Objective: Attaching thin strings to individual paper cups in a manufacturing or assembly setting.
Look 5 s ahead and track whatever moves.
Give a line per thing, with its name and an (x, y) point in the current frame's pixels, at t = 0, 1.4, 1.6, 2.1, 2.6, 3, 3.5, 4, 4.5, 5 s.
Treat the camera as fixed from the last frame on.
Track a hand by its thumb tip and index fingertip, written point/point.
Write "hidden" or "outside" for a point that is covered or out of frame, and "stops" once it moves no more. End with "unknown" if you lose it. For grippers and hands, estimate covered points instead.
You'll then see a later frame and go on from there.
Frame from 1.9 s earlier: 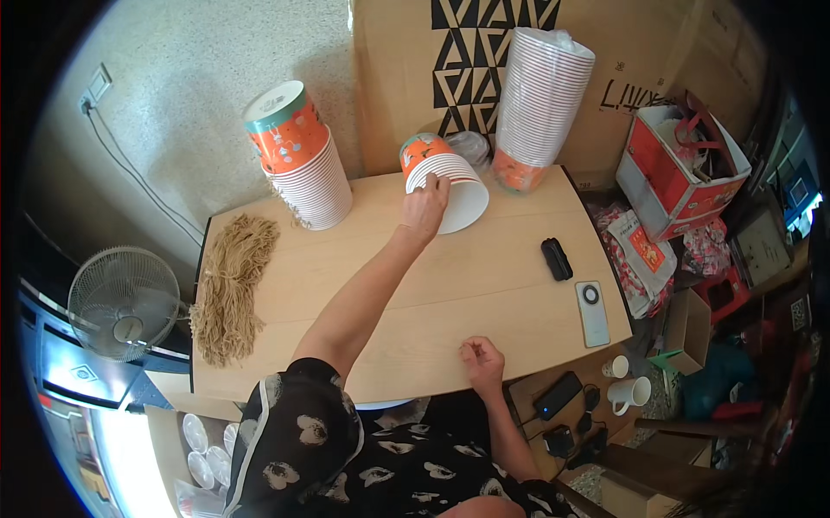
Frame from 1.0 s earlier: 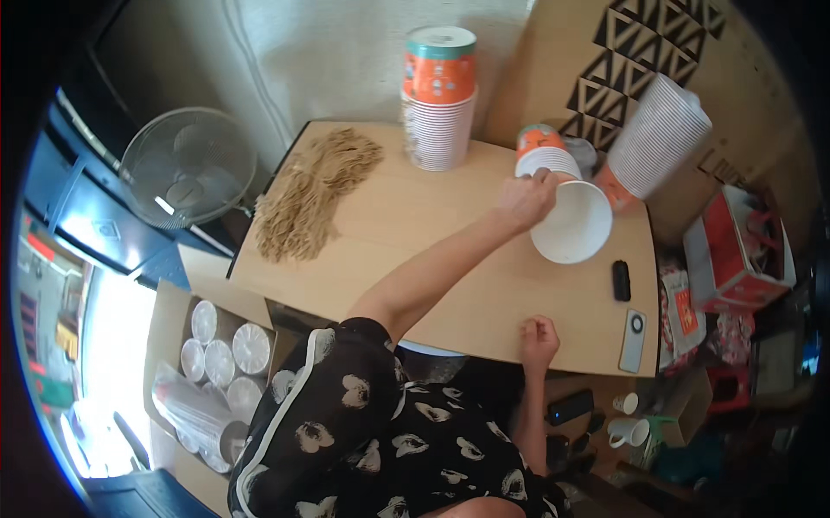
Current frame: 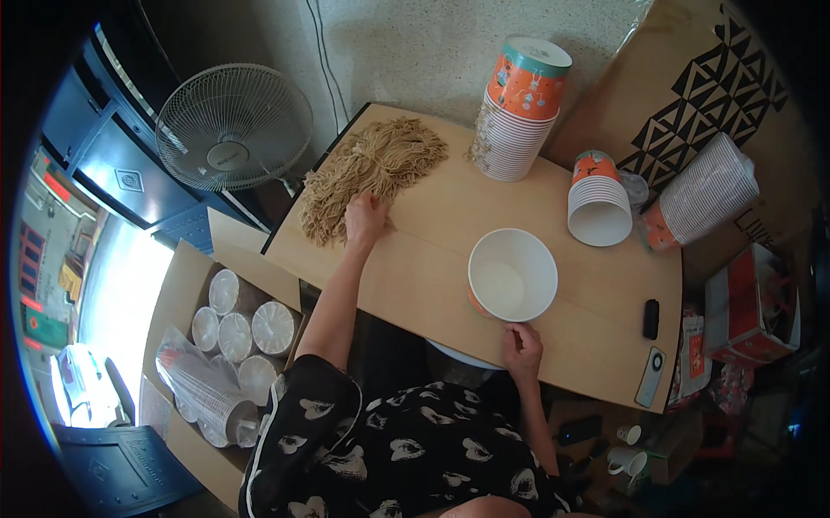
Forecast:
orange paper cup with white interior: (512, 275) (512, 275) (512, 275) (512, 275) (512, 275) (511, 288) (508, 292) (504, 284) stops
thin tan string: hidden (498, 377) (500, 380) (497, 366) (527, 361) (528, 329) (520, 323) (515, 329) (525, 326) (524, 321)
left hand: (383, 203)/(375, 200) (442, 385)/(440, 383) (442, 385)/(440, 384) (497, 359)/(498, 358) (497, 339)/(509, 316) (502, 312)/(503, 302) (502, 316)/(501, 307) (510, 333)/(516, 323) stops
right hand: (510, 332)/(510, 326) (570, 341)/(556, 341) (555, 343)/(542, 342) (504, 372)/(499, 367) (530, 363)/(532, 363) (530, 337)/(532, 336) (521, 329)/(525, 327) (520, 328)/(519, 326) (527, 331)/(533, 326) (525, 322)/(529, 323)

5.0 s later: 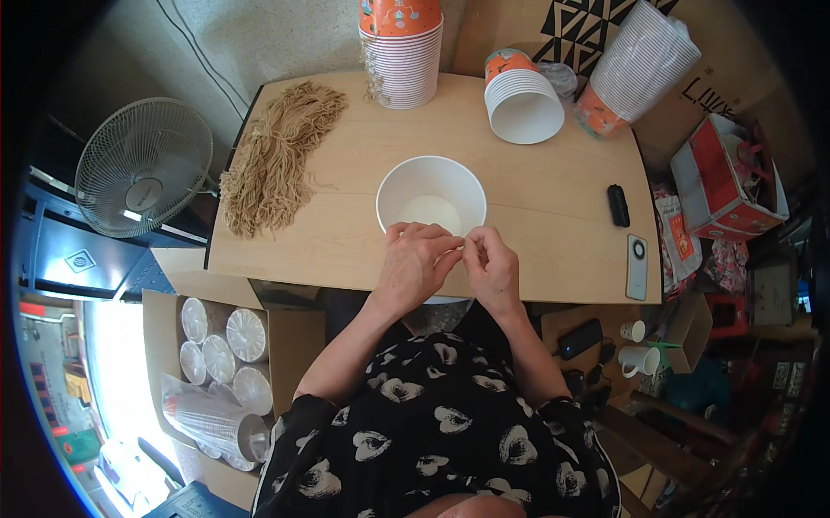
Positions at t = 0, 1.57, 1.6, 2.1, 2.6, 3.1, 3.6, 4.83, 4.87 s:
thin tan string: (464, 241) (505, 253) (506, 254) (512, 238) (508, 246) (524, 242) (507, 244) (503, 232) (502, 232)
left hand: (457, 253)/(459, 244) (491, 248)/(491, 254) (490, 248)/(491, 255) (498, 241)/(496, 253) stops
right hand: (467, 242)/(471, 242) (513, 249)/(508, 255) (516, 248)/(511, 257) (529, 234)/(510, 228) (520, 247)/(510, 250) (546, 247)/(543, 239) (530, 250)/(523, 244) (506, 232)/(506, 225) (506, 232)/(506, 226)

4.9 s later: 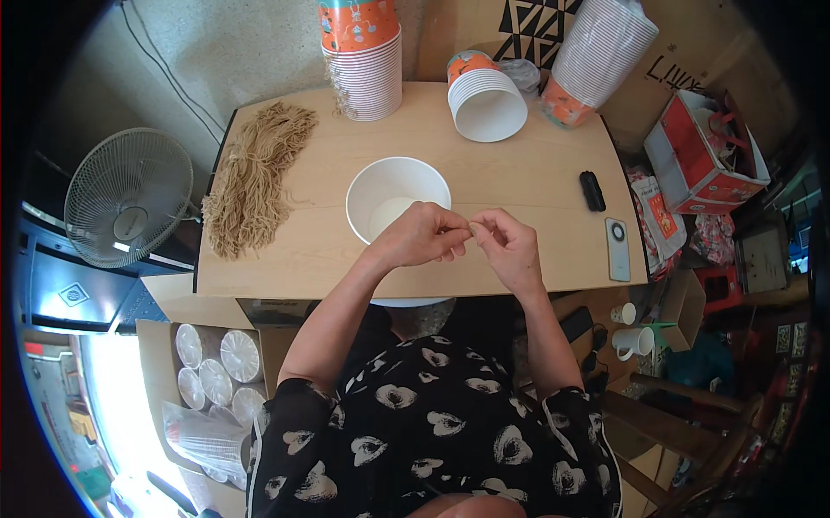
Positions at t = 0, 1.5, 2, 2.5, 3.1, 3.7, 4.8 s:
thin tan string: (471, 227) (468, 231) (469, 229) (459, 231) (452, 233) (453, 227) (449, 235)
left hand: (465, 233)/(466, 243) (451, 226)/(457, 238) (448, 238)/(456, 240) (444, 238)/(450, 224) (440, 233)/(442, 221) (434, 229)/(435, 229) (442, 235)/(442, 233)
right hand: (475, 227)/(474, 221) (479, 230)/(477, 230) (474, 228)/(474, 228) (462, 220)/(459, 223) (452, 223)/(452, 228) (467, 238)/(466, 231) (451, 238)/(451, 240)

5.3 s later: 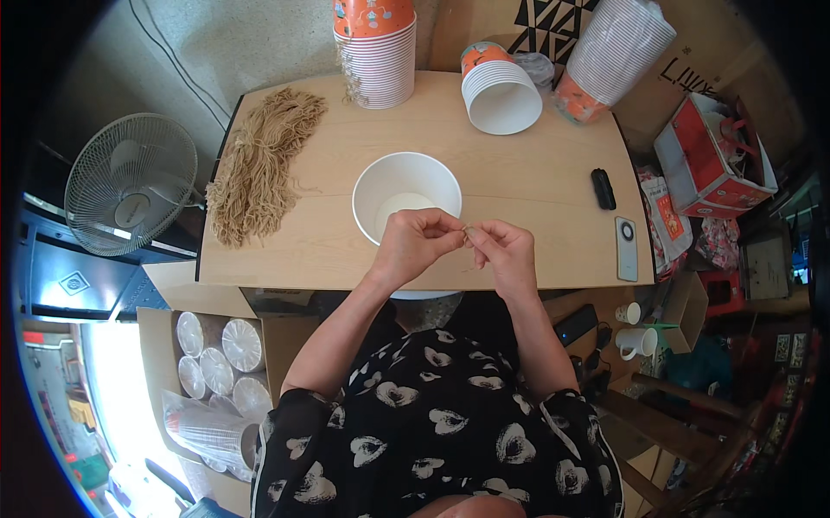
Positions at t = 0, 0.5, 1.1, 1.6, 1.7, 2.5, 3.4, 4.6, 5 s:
orange paper cup with white interior: (407, 199) (407, 199) (407, 199) (407, 199) (407, 199) (407, 199) (407, 199) (371, 204) (372, 203)
thin tan string: (467, 232) (471, 232) (468, 240) (470, 242) (471, 245) (469, 246) (480, 253) (493, 219) (466, 214)
left hand: (460, 235)/(460, 231) (461, 238)/(462, 235) (459, 245)/(459, 236) (459, 247)/(455, 243) (459, 247)/(456, 242) (458, 246)/(464, 227) (472, 254)/(474, 249) (399, 250)/(397, 232) (480, 296)/(478, 277)
right hand: (474, 228)/(467, 233) (479, 225)/(473, 226) (470, 244)/(465, 236) (479, 236)/(470, 233) (479, 237)/(468, 232) (475, 240)/(473, 241) (489, 261)/(492, 262) (548, 241)/(543, 237) (508, 238)/(500, 240)

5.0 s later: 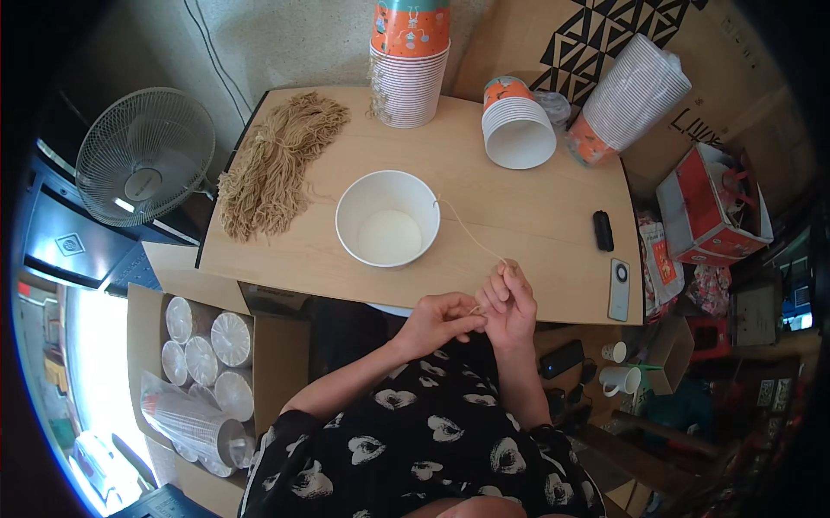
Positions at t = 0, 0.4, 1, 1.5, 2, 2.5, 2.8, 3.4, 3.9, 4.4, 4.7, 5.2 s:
orange paper cup with white interior: (388, 219) (388, 219) (388, 219) (388, 219) (394, 218) (394, 224) (395, 226) (401, 229) (401, 230) (399, 222) (406, 227) (422, 233)
thin tan string: (476, 241) (477, 267) (436, 308) (429, 295) (493, 222) (420, 219) (421, 219) (432, 219) (459, 239) (408, 225) (411, 243) (413, 245)
left hand: (479, 320)/(479, 302) (429, 322)/(435, 321) (428, 333)/(429, 327) (395, 312)/(393, 306) (357, 241)/(360, 231) (383, 235)/(379, 226) (389, 239)/(383, 229) (410, 258)/(408, 254) (405, 276)/(408, 271) (399, 259)/(403, 262) (408, 263)/(414, 267) (411, 263)/(418, 268)
right hand: (513, 268)/(506, 269) (502, 274)/(497, 273) (441, 316)/(431, 305) (436, 314)/(439, 316) (524, 229)/(529, 223) (420, 251)/(422, 251) (420, 250)/(423, 252) (426, 263)/(430, 265) (466, 274)/(473, 267) (432, 275)/(408, 264) (416, 244)/(395, 237) (438, 254)/(431, 244)

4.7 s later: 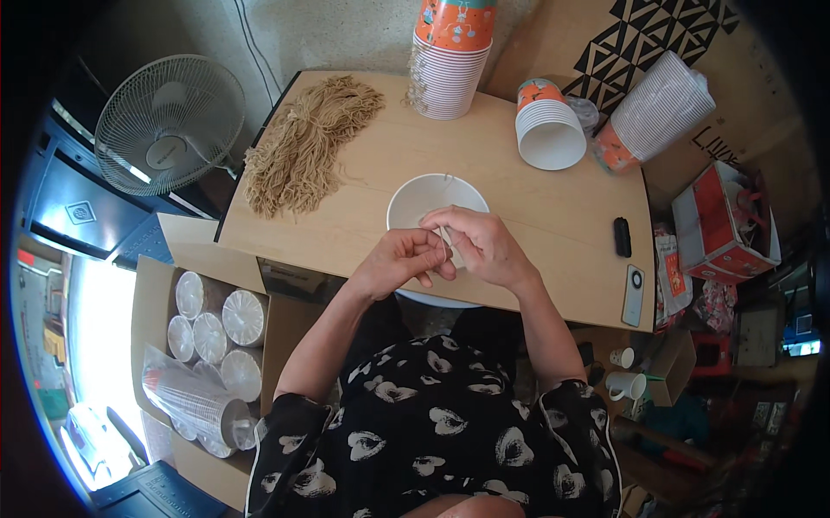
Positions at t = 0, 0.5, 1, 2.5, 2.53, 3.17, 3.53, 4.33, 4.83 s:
orange paper cup with white interior: (438, 216) (454, 223) stops
thin tan string: (449, 231) (452, 232) (460, 235) (458, 235) (458, 235) (455, 233) (466, 230) (468, 236) (467, 238)
left hand: (444, 250)/(448, 255) (448, 251)/(453, 256) (451, 253)/(460, 259) (445, 246)/(448, 233) (446, 246)/(448, 233) (437, 239)/(437, 235) (434, 241)/(435, 239) (436, 246)/(441, 240) (442, 246)/(441, 245)
right hand: (454, 232)/(434, 223) (477, 243)/(471, 233) (478, 251)/(484, 247) (460, 236)/(459, 241) (460, 236)/(459, 241) (464, 231)/(460, 227) (455, 251)/(455, 240) (455, 251)/(456, 245) (454, 255)/(457, 250)

